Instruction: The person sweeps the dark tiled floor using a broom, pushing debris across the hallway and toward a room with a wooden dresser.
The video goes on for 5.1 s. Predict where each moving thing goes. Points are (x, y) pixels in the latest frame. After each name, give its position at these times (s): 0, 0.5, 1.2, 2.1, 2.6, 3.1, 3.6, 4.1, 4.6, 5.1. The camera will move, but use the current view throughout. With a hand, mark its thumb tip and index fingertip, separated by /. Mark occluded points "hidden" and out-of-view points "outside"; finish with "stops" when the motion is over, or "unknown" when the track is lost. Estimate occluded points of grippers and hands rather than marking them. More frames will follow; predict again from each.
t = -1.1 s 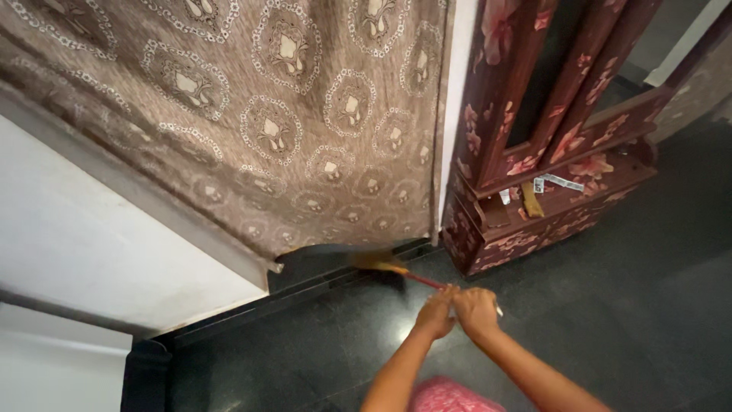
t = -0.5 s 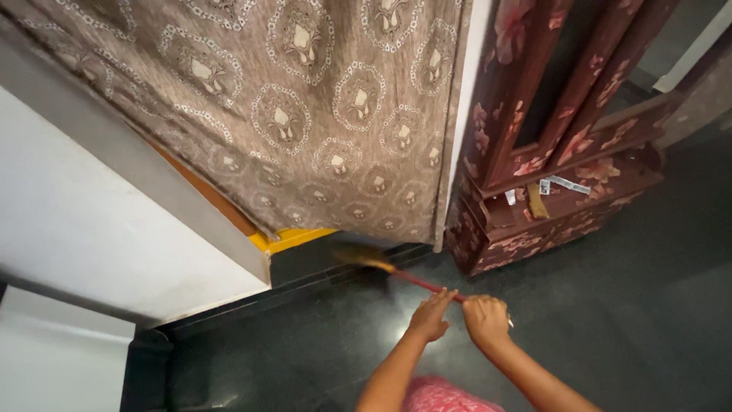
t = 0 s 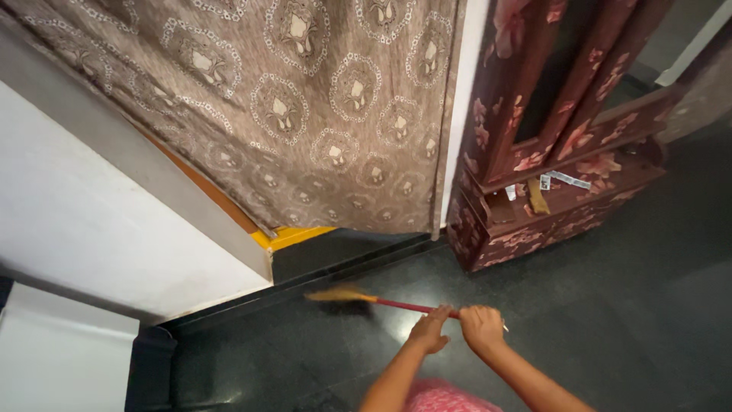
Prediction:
grass broom with red handle: (396, 304) (402, 314) (374, 319) (359, 321) (383, 310) (395, 308) (395, 348) (422, 316) (421, 301) (420, 338)
left hand: (452, 338)/(453, 301) (451, 347)/(452, 315) (428, 350)/(429, 314) (418, 364)/(419, 315) (426, 359)/(430, 315) (452, 359)/(452, 314) (465, 388)/(460, 335) (481, 370)/(474, 322) (481, 367)/(477, 319) (488, 382)/(477, 336)
right hand: (461, 314)/(462, 315) (459, 330)/(460, 332) (434, 326)/(434, 328) (440, 327)/(440, 328) (440, 332)/(439, 332) (471, 334)/(470, 333) (463, 352)/(470, 356) (485, 344)/(487, 346) (486, 334)/(491, 338) (481, 348)/(487, 354)

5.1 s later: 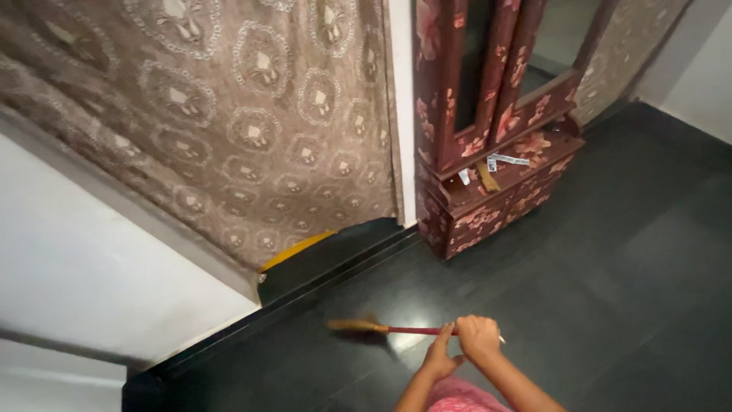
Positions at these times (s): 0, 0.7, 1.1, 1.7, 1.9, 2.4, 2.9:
grass broom with red handle: (403, 330) (413, 345) (423, 328) (406, 356) (415, 320) (448, 365) (440, 312)
left hand: (469, 356)/(453, 317) (471, 381)/(471, 352) (481, 391)/(479, 354) (464, 394)/(459, 357) (469, 381)/(462, 338) (501, 399)/(491, 356) (490, 375)/(472, 329)
right hand: (458, 328)/(464, 332) (465, 364)/(466, 367) (487, 377)/(490, 379) (480, 374)/(483, 379) (489, 361)/(489, 363) (501, 378)/(505, 383) (501, 341)/(502, 345)

